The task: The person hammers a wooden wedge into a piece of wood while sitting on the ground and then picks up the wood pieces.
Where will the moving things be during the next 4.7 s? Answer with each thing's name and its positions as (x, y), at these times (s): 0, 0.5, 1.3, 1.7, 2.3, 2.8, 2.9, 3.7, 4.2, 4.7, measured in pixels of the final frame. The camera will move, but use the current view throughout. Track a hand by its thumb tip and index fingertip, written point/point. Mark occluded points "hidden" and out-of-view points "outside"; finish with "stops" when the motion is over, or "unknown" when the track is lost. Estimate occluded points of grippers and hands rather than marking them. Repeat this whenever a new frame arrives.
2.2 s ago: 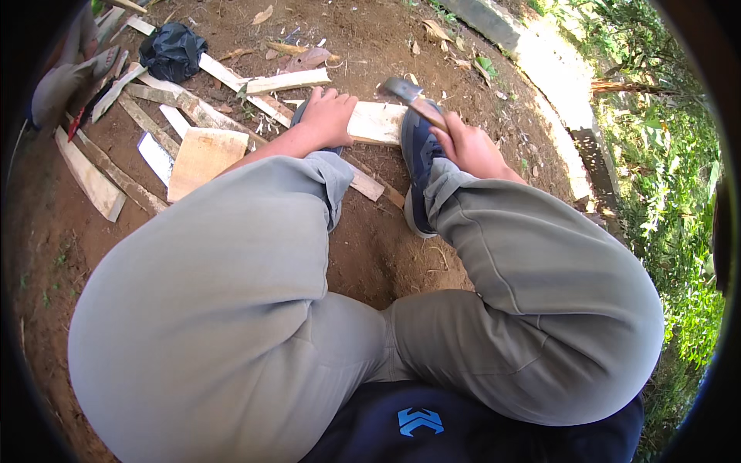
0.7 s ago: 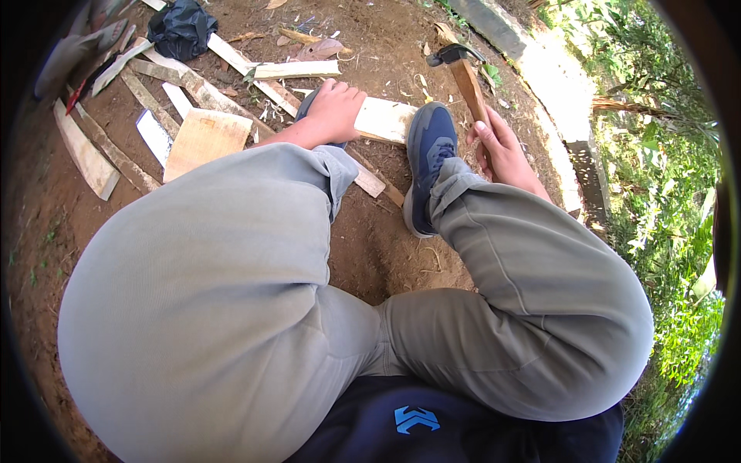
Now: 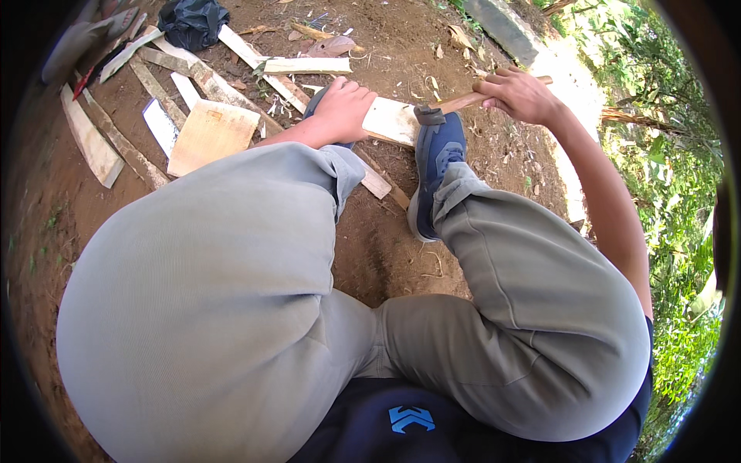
claw hammer with wooden handle: (463, 102) (442, 99) (438, 90) (442, 94) (431, 97) (450, 116) (450, 112) (477, 117) (449, 111) (478, 100)
right hand: (484, 106)/(477, 87) (461, 92)/(457, 78) (459, 88)/(458, 75) (463, 88)/(460, 77) (458, 96)/(455, 83) (468, 159)/(467, 140) (470, 153)/(470, 134) (484, 150)/(488, 143) (474, 147)/(481, 148) (488, 142)/(494, 146)

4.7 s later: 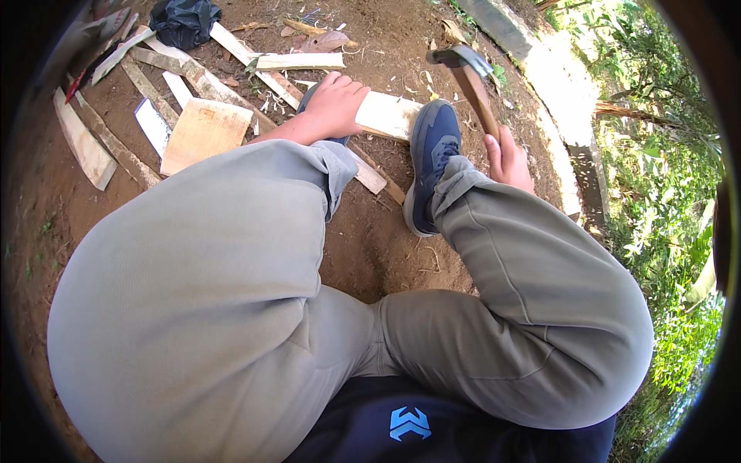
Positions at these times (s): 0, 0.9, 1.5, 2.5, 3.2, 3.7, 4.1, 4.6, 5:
claw hammer with wooden handle: (476, 95) (456, 117) (444, 114) (464, 112) (453, 110) (471, 91) (443, 116) (436, 105) (453, 97)
right hand: (486, 137)/(492, 142) (481, 156)/(478, 150) (465, 140)/(474, 137) (477, 145)/(483, 143) (468, 142)/(477, 144) (476, 130)/(483, 135) (465, 142)/(476, 143) (461, 139)/(471, 142) (463, 136)/(474, 139)

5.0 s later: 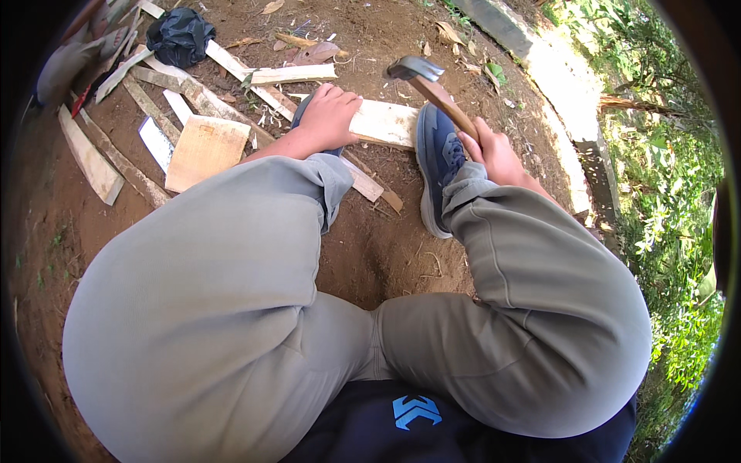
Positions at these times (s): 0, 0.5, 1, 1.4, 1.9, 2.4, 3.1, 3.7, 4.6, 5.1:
claw hammer with wooden handle: (441, 100) (414, 110) (436, 83) (461, 56) (460, 61) (446, 75) (432, 90) (418, 84) (418, 66) (396, 74)
pale wooden plank with attached strip: (374, 122) (367, 126) (371, 123) (369, 121) (362, 138) (363, 144) (361, 144) (360, 136) (363, 109) (346, 101)
left hand: (353, 136)/(359, 101) (347, 136)/(354, 103) (350, 135)/(358, 101) (354, 142)/(368, 100) (350, 156)/(367, 117) (355, 150)/(360, 127) (356, 145)/(361, 127) (340, 152)/(363, 116) (334, 135)/(342, 86) (321, 128)/(323, 81)
right hand: (454, 138)/(466, 140) (445, 131)/(460, 132) (459, 114)/(473, 125) (469, 94)/(475, 117) (463, 99)/(462, 121) (449, 104)/(455, 119) (437, 127)/(442, 135) (414, 135)/(432, 125) (400, 89)/(410, 91) (402, 123)/(407, 107)

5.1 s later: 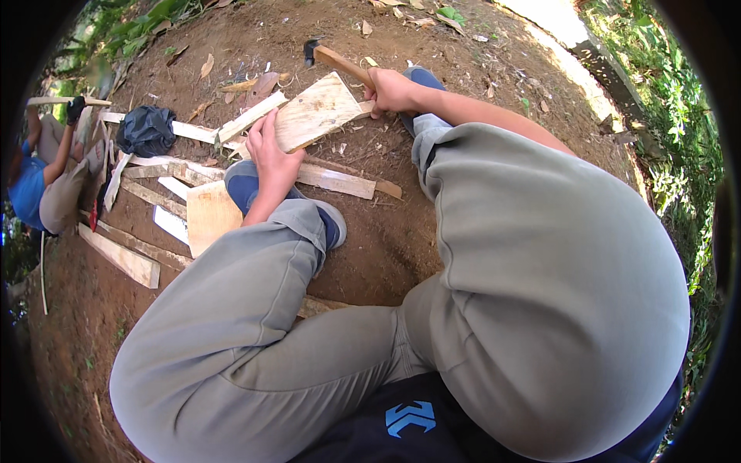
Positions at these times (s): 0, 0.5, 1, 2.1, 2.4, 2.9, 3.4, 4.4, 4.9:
claw hammer with wooden handle: (345, 66) (346, 63) (342, 62) (337, 103) (339, 96) (310, 77) (305, 65) (319, 53) (339, 11)
pale wooden plank with attached strip: (308, 116) (328, 130) (330, 132) (331, 149) (335, 162) (318, 146) (322, 115) (327, 111) (331, 126)
left hand: (298, 150)/(276, 110) (314, 158)/(308, 114) (316, 159)/(310, 115) (318, 163)/(321, 150) (329, 173)/(331, 158) (233, 157)/(235, 149) (203, 173)/(206, 166) (313, 107)/(305, 95) (319, 129)/(302, 125)
right hand: (374, 109)/(371, 91) (369, 102)/(371, 89) (372, 102)/(370, 88) (376, 162)/(372, 123) (374, 153)/(379, 121) (358, 124)/(356, 98) (361, 84)/(355, 63) (359, 74)/(359, 57) (358, 46)/(375, 39)

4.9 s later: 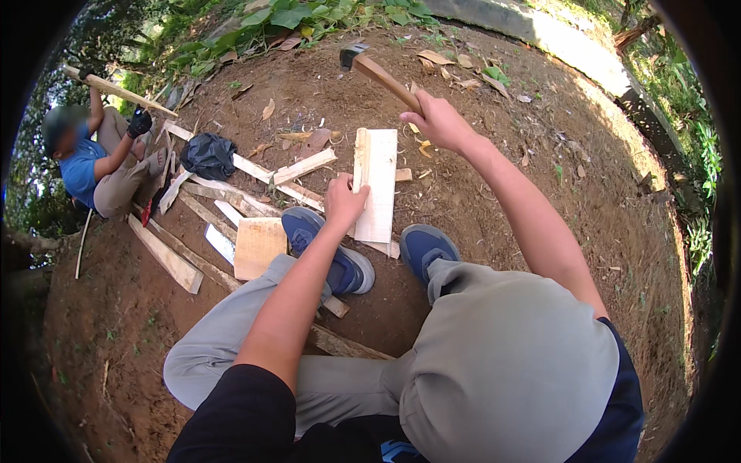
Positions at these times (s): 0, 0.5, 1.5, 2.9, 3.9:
claw hammer with wooden handle: (384, 80) (433, 158) (432, 179) (441, 192) (439, 182)
left hand: (363, 186)/(349, 180) (370, 191)/(354, 180) stops
right hand: (400, 116)/(417, 109) (454, 191)/(460, 188) (451, 211)/(460, 214) (441, 225)/(450, 221) (456, 212)/(461, 202)

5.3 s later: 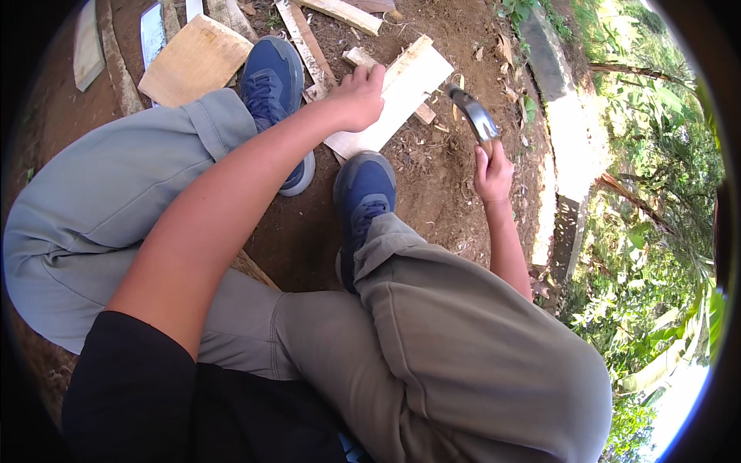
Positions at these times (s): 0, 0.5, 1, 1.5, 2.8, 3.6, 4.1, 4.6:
claw hammer with wooden handle: (480, 130) (466, 129) (474, 137) (474, 142) (456, 132) (473, 158) (465, 134) (453, 134)
right hand: (474, 148)/(483, 144) (472, 148)/(480, 145) (480, 150)/(487, 149) (472, 155)/(483, 158) (460, 157)/(467, 161) (457, 168)/(463, 166) (457, 154)/(463, 155) (454, 160)/(462, 162)

